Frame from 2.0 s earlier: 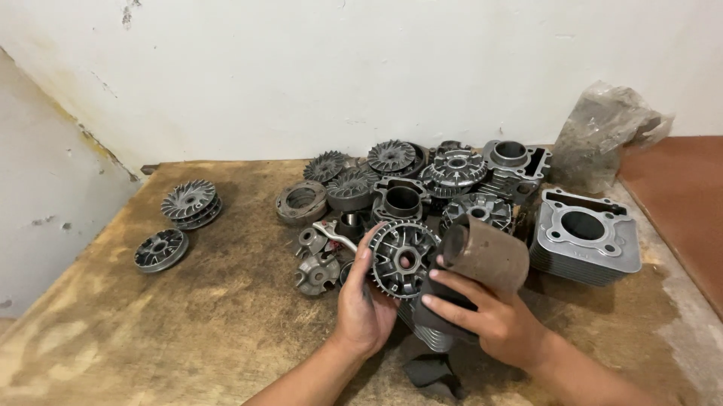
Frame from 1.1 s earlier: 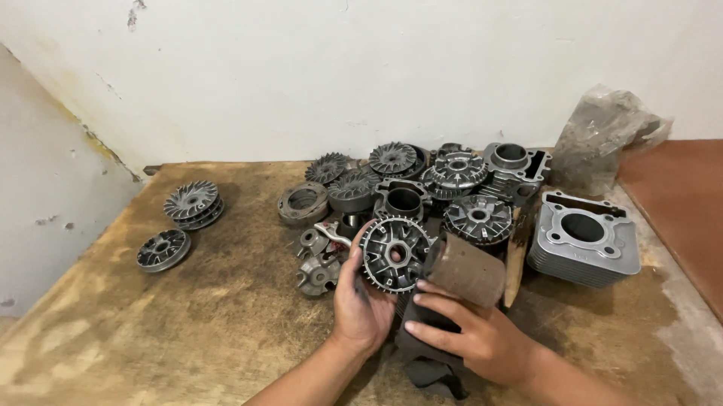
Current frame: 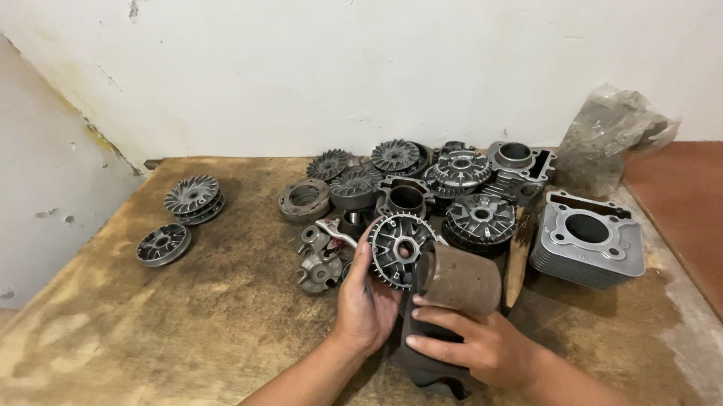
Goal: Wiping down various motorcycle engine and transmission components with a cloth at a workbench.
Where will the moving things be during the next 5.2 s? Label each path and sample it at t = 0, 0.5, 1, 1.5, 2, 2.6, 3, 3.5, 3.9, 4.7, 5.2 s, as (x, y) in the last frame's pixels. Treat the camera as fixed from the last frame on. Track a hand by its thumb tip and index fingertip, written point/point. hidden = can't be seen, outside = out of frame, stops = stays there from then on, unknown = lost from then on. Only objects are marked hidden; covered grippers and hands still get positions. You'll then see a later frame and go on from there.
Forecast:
finned metal variator pulley: (403, 250) (409, 257) stops
roll of dark abrasive cloth with brown backing: (452, 299) (454, 293) (450, 299) (456, 293) (454, 295) (460, 297) (458, 304) (464, 294) (465, 292) (456, 300) (461, 295)
left hand: (364, 245)/(387, 216) (374, 248)/(397, 220) (375, 251)/(401, 223) (378, 254)/(403, 225) (379, 253)/(406, 224) (384, 262)/(410, 229) (372, 267)/(411, 226) (373, 270)/(417, 229) (375, 273)/(420, 230) (366, 270)/(407, 225) (365, 267)/(405, 221)
right hand: (429, 355)/(411, 341) (424, 352)/(408, 336) (423, 356)/(403, 341) (423, 344)/(406, 328) (422, 350)/(404, 335) (431, 349)/(412, 336) (434, 355)/(410, 344) (435, 343)/(417, 328) (435, 344)/(418, 329) (438, 362)/(413, 350) (433, 340)/(415, 332)

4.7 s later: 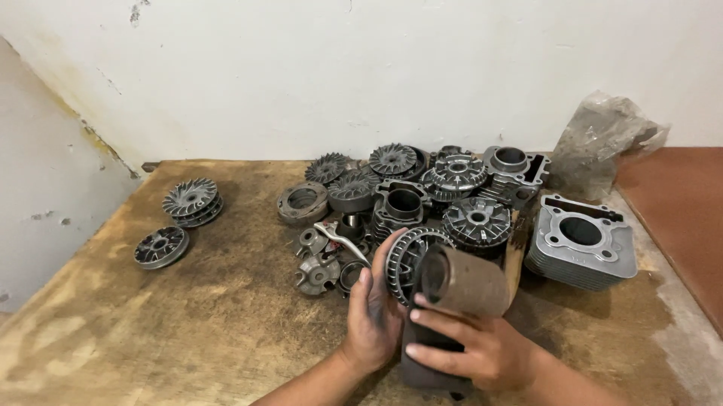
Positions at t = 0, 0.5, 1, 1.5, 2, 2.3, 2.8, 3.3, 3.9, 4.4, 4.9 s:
finned metal variator pulley: (409, 263) (413, 261) (411, 261) (432, 280) (429, 280) (429, 281) (433, 283) (434, 288) (428, 290) (429, 292) (442, 292)
roll of dark abrasive cloth with brown backing: (455, 302) (461, 297) (451, 313) (506, 287) (485, 304) (483, 302) (488, 309) (500, 298) (485, 313) (492, 302) (517, 280)
left hand: (367, 271)/(407, 227) (366, 269)/(406, 224) (366, 270)/(405, 225) (421, 293)/(438, 244) (399, 288)/(448, 249) (404, 291)/(446, 245) (418, 280)/(450, 252) (426, 283)/(448, 249) (423, 284)/(449, 252) (424, 284)/(449, 253) (425, 283)/(446, 245)
right hand: (438, 364)/(412, 351) (433, 341)/(415, 334) (430, 361)/(405, 355) (455, 326)/(447, 309) (458, 347)/(428, 332) (447, 341)/(424, 334) (446, 342)/(424, 332) (457, 340)/(440, 321) (442, 341)/(428, 339) (456, 341)/(441, 328) (477, 332)/(462, 299)

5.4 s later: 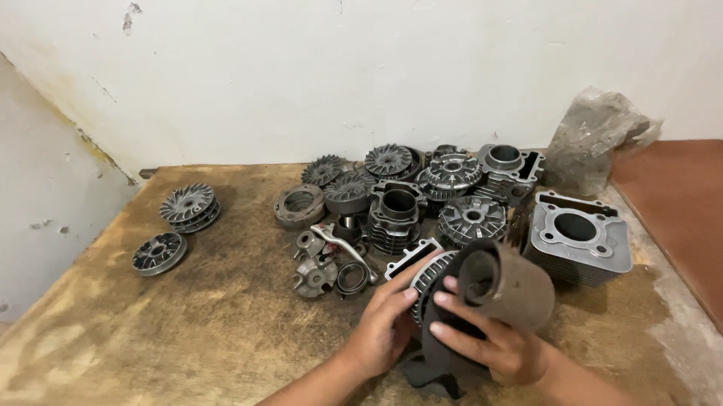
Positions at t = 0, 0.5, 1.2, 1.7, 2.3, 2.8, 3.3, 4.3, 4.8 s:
finned metal variator pulley: (427, 286) (428, 288) (419, 296) (415, 303) (413, 293) (408, 282) (399, 279) stops
roll of dark abrasive cloth with brown backing: (490, 303) (499, 307) (491, 298) (489, 288) (479, 292) (483, 281) (479, 293) (482, 296) (481, 289)
left hand: (419, 295)/(444, 253) (410, 304)/(439, 254) (413, 285)/(439, 269) (400, 273)/(425, 269) (392, 259)/(421, 258) (379, 251)/(412, 248) (365, 246)/(397, 246) stops
right hand: (456, 346)/(433, 331) (455, 337)/(439, 321) (455, 337)/(436, 325) (465, 334)/(441, 317) (462, 327)/(433, 318) (468, 323)/(439, 310) (453, 345)/(434, 329) (460, 338)/(434, 329) (459, 340)/(435, 323)

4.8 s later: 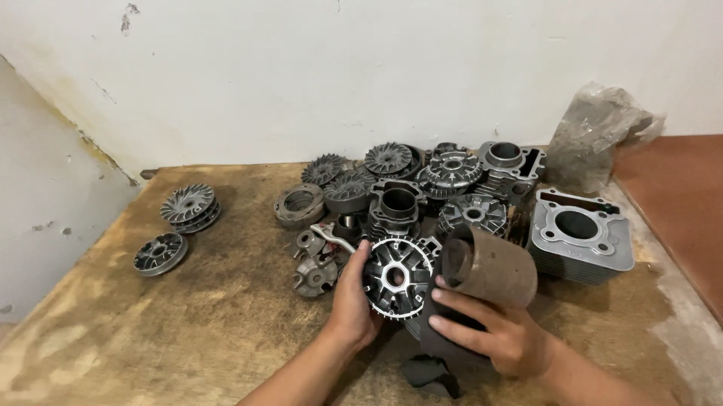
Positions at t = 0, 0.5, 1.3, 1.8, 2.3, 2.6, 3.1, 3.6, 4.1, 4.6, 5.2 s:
finned metal variator pulley: (396, 277) (391, 270) (396, 258) (402, 260) (388, 259) (382, 266) (378, 266) (383, 260) stops
roll of dark abrasive cloth with brown backing: (478, 285) (465, 305) (465, 297) (483, 276) (459, 270) (459, 268) (448, 297) (447, 301) (453, 290) (456, 274) (467, 284)
left hand: (361, 245)/(396, 245) (354, 242)/(388, 240) (353, 244)/(389, 236) (356, 242)/(407, 237) (343, 241)/(393, 227) (340, 251)/(379, 232) (327, 254)/(377, 239) (337, 247)/(378, 224) (348, 250)/(380, 226) (354, 251)/(384, 224) (360, 251)/(400, 223)
right hand: (456, 337)/(432, 320) (429, 340)/(414, 347) (436, 341)/(413, 330) (435, 332)/(429, 314) (444, 324)/(417, 310) (436, 317)/(412, 304) (426, 347)/(403, 336) (429, 356)/(405, 345) (422, 339)/(407, 329) (418, 332)/(410, 318) (441, 344)/(426, 326)

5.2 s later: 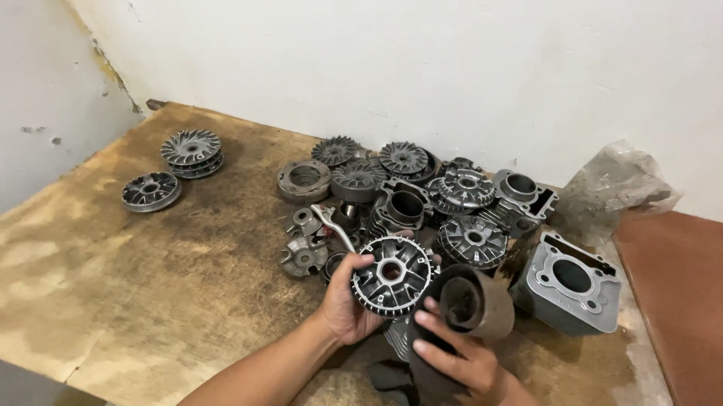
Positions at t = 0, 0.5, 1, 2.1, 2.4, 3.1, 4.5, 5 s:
finned metal variator pulley: (392, 274) (395, 283) (391, 288) (398, 309) (408, 310) (424, 310) (427, 304) (430, 306)
roll of dark abrasive cloth with brown backing: (463, 318) (471, 311) (467, 321) (479, 299) (486, 286) (501, 299) (487, 335) (479, 339)
left hand: (369, 258)/(413, 240) (378, 268)/(410, 247) (380, 272)/(414, 245) (389, 294)/(414, 273) (401, 298)/(417, 273) (419, 331)/(445, 278) (431, 316)/(444, 279) (433, 324)/(441, 277)
right hand: (424, 368)/(413, 347) (435, 366)/(426, 348) (436, 382)/(423, 364) (445, 347)/(444, 335) (456, 336)/(451, 321) (450, 338)/(446, 319) (409, 351)/(408, 342) (415, 359)/(407, 356)

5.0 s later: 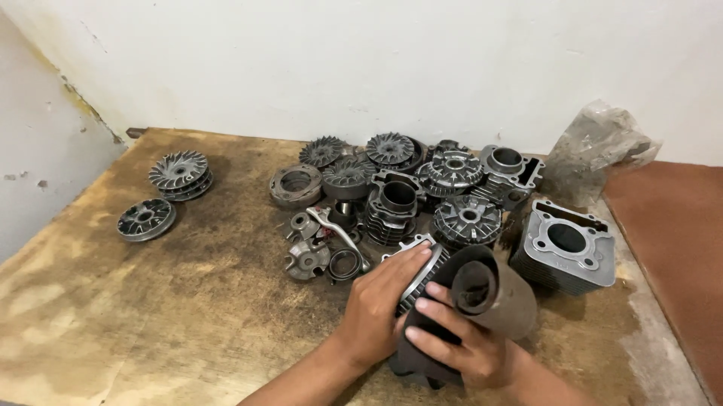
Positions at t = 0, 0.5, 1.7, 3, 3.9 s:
finned metal variator pulley: (424, 281) (422, 290) (404, 272) (395, 269) (398, 261)
roll of dark abrasive cloth with brown backing: (477, 307) (501, 267) (495, 246) (480, 256) (478, 275)
left hand: (430, 298)/(430, 251) (419, 302)/(433, 255) (392, 275)/(398, 234) (354, 246)/(396, 234) (351, 249)/(390, 227)
right hand: (419, 336)/(411, 335) (451, 306)/(442, 289) (453, 295)/(445, 275) (435, 301)/(429, 284) (428, 321)/(419, 305)

